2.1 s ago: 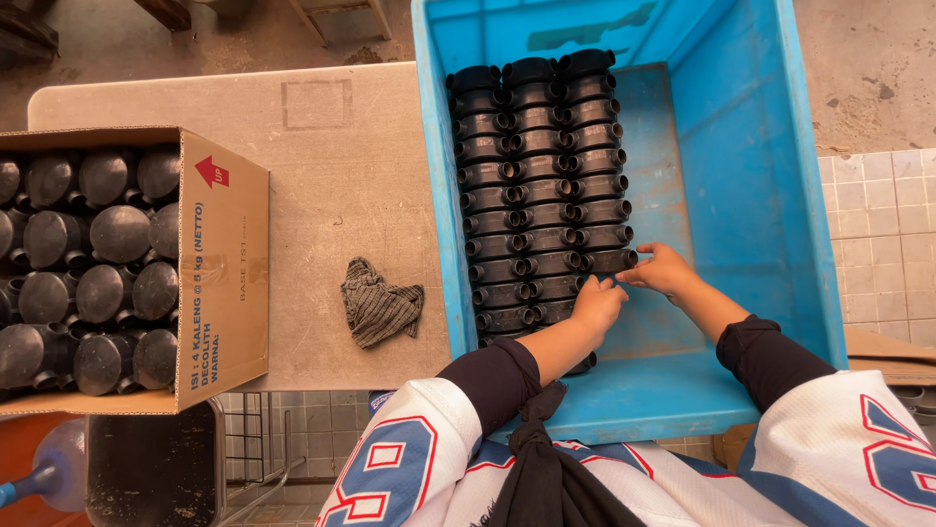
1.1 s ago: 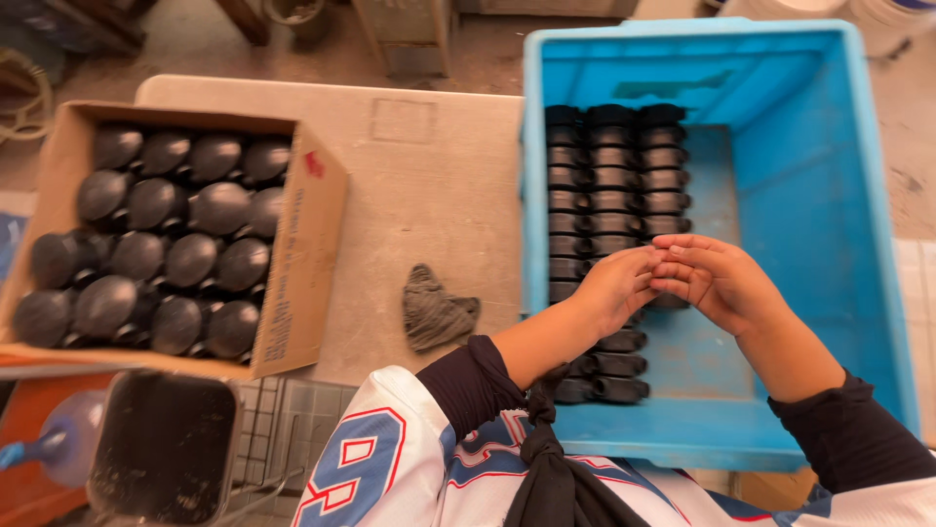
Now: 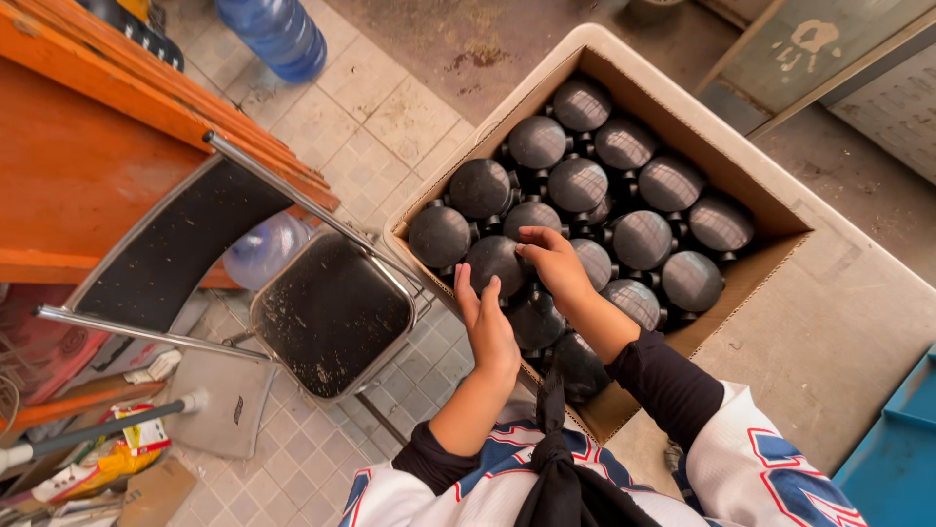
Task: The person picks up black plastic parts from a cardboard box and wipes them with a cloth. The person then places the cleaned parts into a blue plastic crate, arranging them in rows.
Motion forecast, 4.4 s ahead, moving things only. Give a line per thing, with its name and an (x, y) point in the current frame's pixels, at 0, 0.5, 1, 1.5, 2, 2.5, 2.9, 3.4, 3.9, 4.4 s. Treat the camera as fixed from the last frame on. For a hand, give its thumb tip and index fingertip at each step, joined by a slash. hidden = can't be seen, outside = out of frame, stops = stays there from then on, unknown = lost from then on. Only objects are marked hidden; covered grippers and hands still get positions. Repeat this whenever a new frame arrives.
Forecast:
round black plastic junction box: (497, 266) (555, 280) (790, 430) (733, 436) (746, 453) (755, 439) (784, 444) (807, 454) (817, 448) outside
grey striped cloth: (713, 442) (713, 442) (713, 442) (713, 436) (751, 440) (783, 457) (782, 449) (828, 483) (811, 469) (869, 484)
left hand: (496, 291)/(466, 273) (556, 315)/(525, 282) (806, 446)/(740, 375) (747, 401)/(744, 396) (776, 423)/(795, 431) (762, 399)/(790, 402) (788, 419)/(815, 408) (837, 471)/(829, 441) (805, 419)/(814, 408) outside/(895, 493)
right hand: (514, 253)/(518, 238) (564, 286)/(579, 257) (774, 446)/(833, 438) (699, 479)/(718, 449) (782, 445)/(794, 419) (804, 477)/(815, 463) (792, 474)/(834, 452) (849, 513)/(876, 499) (822, 508)/(849, 499) outside

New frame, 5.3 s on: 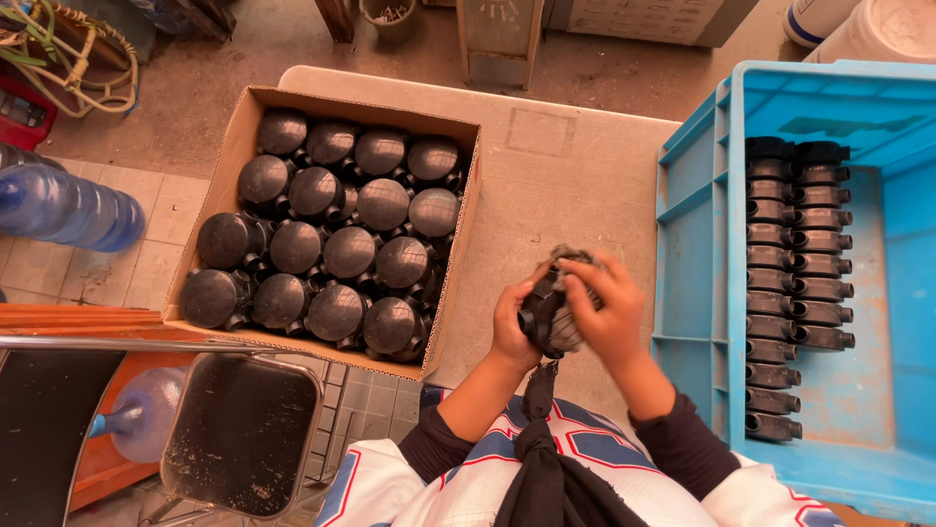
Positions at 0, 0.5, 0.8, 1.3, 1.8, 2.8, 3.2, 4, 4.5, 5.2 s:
round black plastic junction box: (544, 315) (534, 302) (536, 310) (509, 290) (526, 307) (546, 324) (514, 320) (525, 312) (520, 293) (522, 299)
grey striped cloth: (570, 297) (597, 290) (564, 301) (584, 328) (607, 299) (587, 315) (544, 315) (528, 316) (539, 298) (534, 308)
left hand: (532, 288)/(558, 258) (505, 291)/(544, 259) (521, 315)/(552, 272) (481, 295)/(517, 261) (479, 290)/(531, 270) (501, 293)/(541, 297) (514, 285)/(537, 242) (526, 278)/(545, 287) (508, 278)/(520, 291) (495, 281)/(537, 255)
right hand: (572, 285)/(565, 272) (604, 287)/(591, 280) (557, 301)/(548, 296) (577, 324)/(568, 314) (613, 294)/(606, 282) (597, 327)/(577, 313) (545, 313)/(535, 294) (527, 302)/(534, 279) (525, 301)/(551, 271) (519, 347)/(521, 324)

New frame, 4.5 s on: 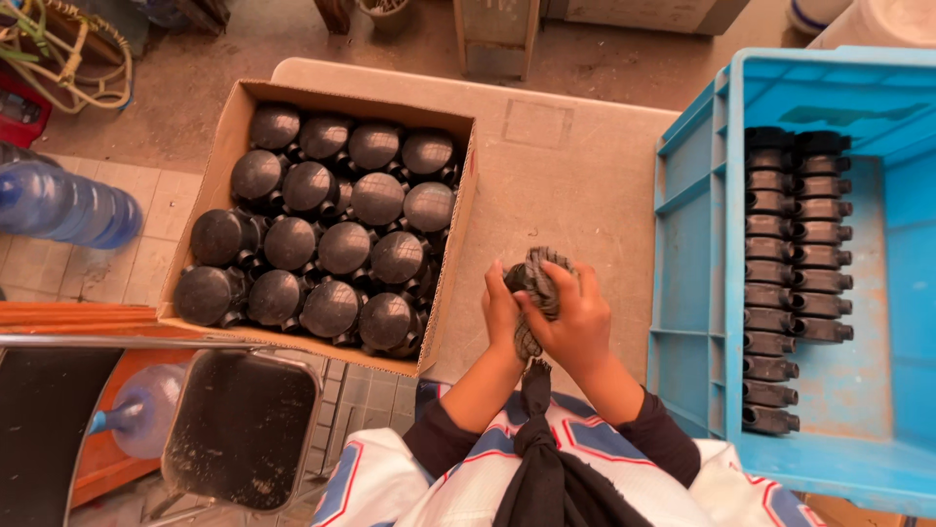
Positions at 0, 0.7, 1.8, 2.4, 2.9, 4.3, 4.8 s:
round black plastic junction box: (522, 287) (524, 294) (525, 272) (528, 285) (527, 289) (556, 317) (555, 315)
grey striped cloth: (541, 293) (537, 303) (534, 313) (546, 309) (589, 316) (593, 306) (589, 306)
left hand: (510, 273)/(522, 285) (497, 275)/(540, 249) (497, 255)/(508, 250) (510, 258)/(543, 271) (487, 259)/(550, 277) (570, 360)/(576, 293) (563, 354)/(567, 289)
right hand: (528, 296)/(554, 265) (521, 343)/(523, 319) (518, 330)/(511, 315) (534, 313)/(525, 286) (579, 320)/(578, 302) (594, 314)/(578, 281) (591, 310)/(573, 285)

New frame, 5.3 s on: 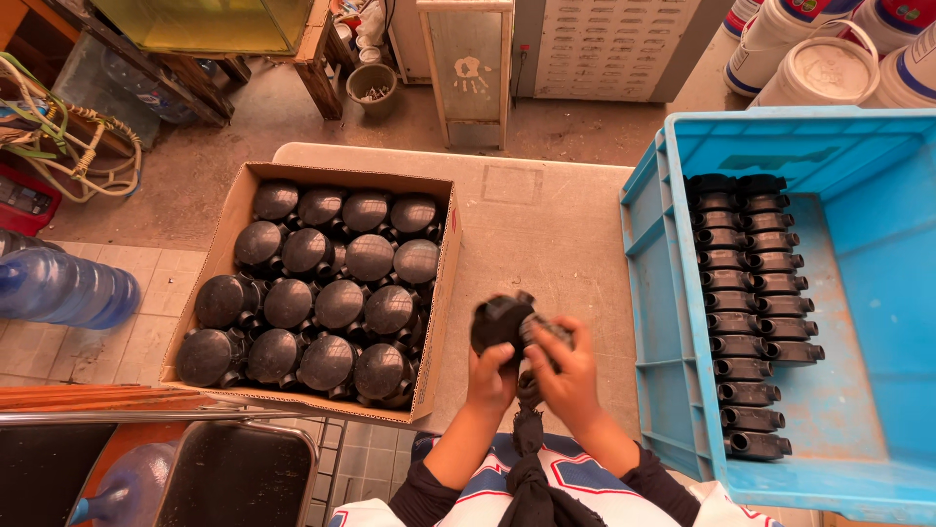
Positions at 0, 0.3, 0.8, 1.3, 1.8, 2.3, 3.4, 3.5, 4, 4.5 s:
round black plastic junction box: (502, 328) (511, 323) (519, 327) (508, 332) (519, 328) (517, 342) (519, 330) (521, 334) (525, 332) (512, 325)
grey striped cloth: (543, 351) (554, 338) (554, 327) (548, 336) (583, 339) (557, 334) (545, 349) (550, 347) (530, 342) (569, 355)
left hand: (520, 354)/(509, 308) (511, 332)/(500, 298) (518, 330)/(512, 301) (526, 361)/(515, 314) (502, 331)/(502, 314) (508, 327)/(532, 350) (501, 322)/(517, 325) (504, 326)/(523, 334) (521, 337)/(543, 339) (513, 337)/(528, 346)
right hand: (533, 359)/(538, 334) (537, 346)/(540, 321) (533, 333)/(529, 309) (538, 335)/(534, 313) (600, 316)/(587, 311) (546, 335)/(544, 317) (533, 351)/(522, 330) (544, 348)/(535, 332) (519, 356)/(511, 336) (564, 356)/(556, 343)

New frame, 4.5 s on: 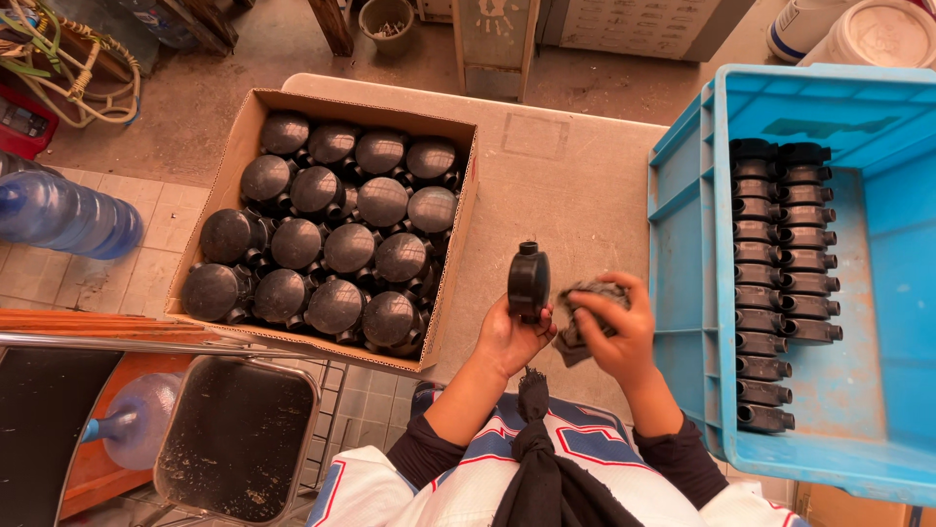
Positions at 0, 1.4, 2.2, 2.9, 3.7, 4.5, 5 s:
round black plastic junction box: (528, 283) (528, 312) (525, 305) (513, 295) (588, 288) (695, 373) (805, 379)
grey striped cloth: (588, 316) (542, 274) (537, 312) (559, 329) (571, 314) stops
left hand: (528, 295)/(543, 305) (499, 284)/(547, 276) (508, 280)/(551, 283) (484, 281)/(535, 295) (541, 292)/(573, 330) (647, 418)/(648, 339) (787, 420)/(785, 362)
right hand: (582, 317)/(576, 304) (520, 320)/(513, 300) (540, 286)/(536, 267) (557, 301)/(554, 292) (619, 310)/(626, 289) (722, 374)/(749, 352) (860, 402)/(868, 366)

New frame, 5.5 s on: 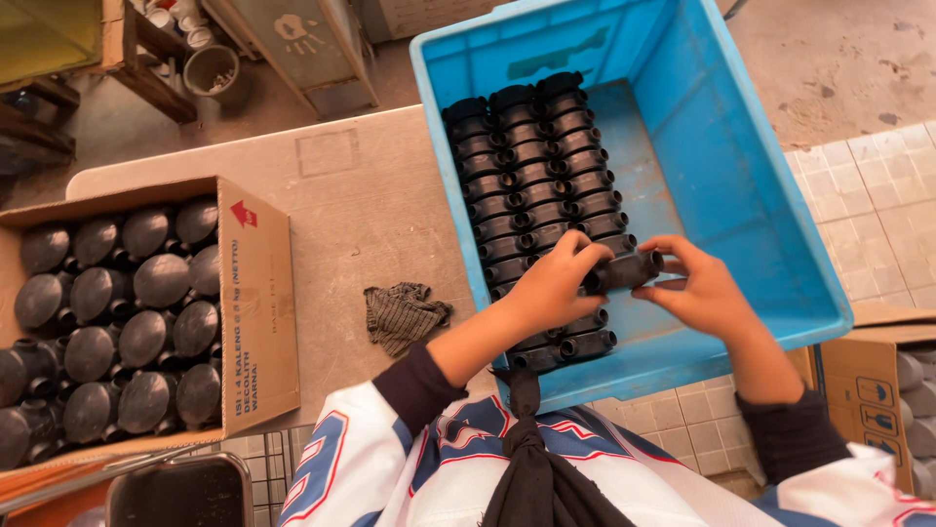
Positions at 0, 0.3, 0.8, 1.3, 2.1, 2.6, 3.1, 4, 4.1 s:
round black plastic junction box: (626, 272) (648, 265) (625, 254) (616, 258) (620, 259) (621, 258) (615, 259) (610, 251) (610, 251)
left hand: (599, 305)/(607, 265) (626, 281)/(635, 257) (604, 262)/(617, 256) (603, 283)/(603, 265) (618, 279)/(622, 258) (619, 282)/(625, 254) (616, 286)/(622, 252) (607, 245)/(598, 162) (608, 244)/(598, 160)
right hand: (635, 300)/(643, 256) (650, 295)/(659, 259) (627, 284)/(636, 254) (636, 274)/(634, 251) (624, 283)/(627, 242) (633, 190)/(630, 212) (655, 153)/(626, 179) (627, 89)/(593, 103) (632, 68)/(602, 82)

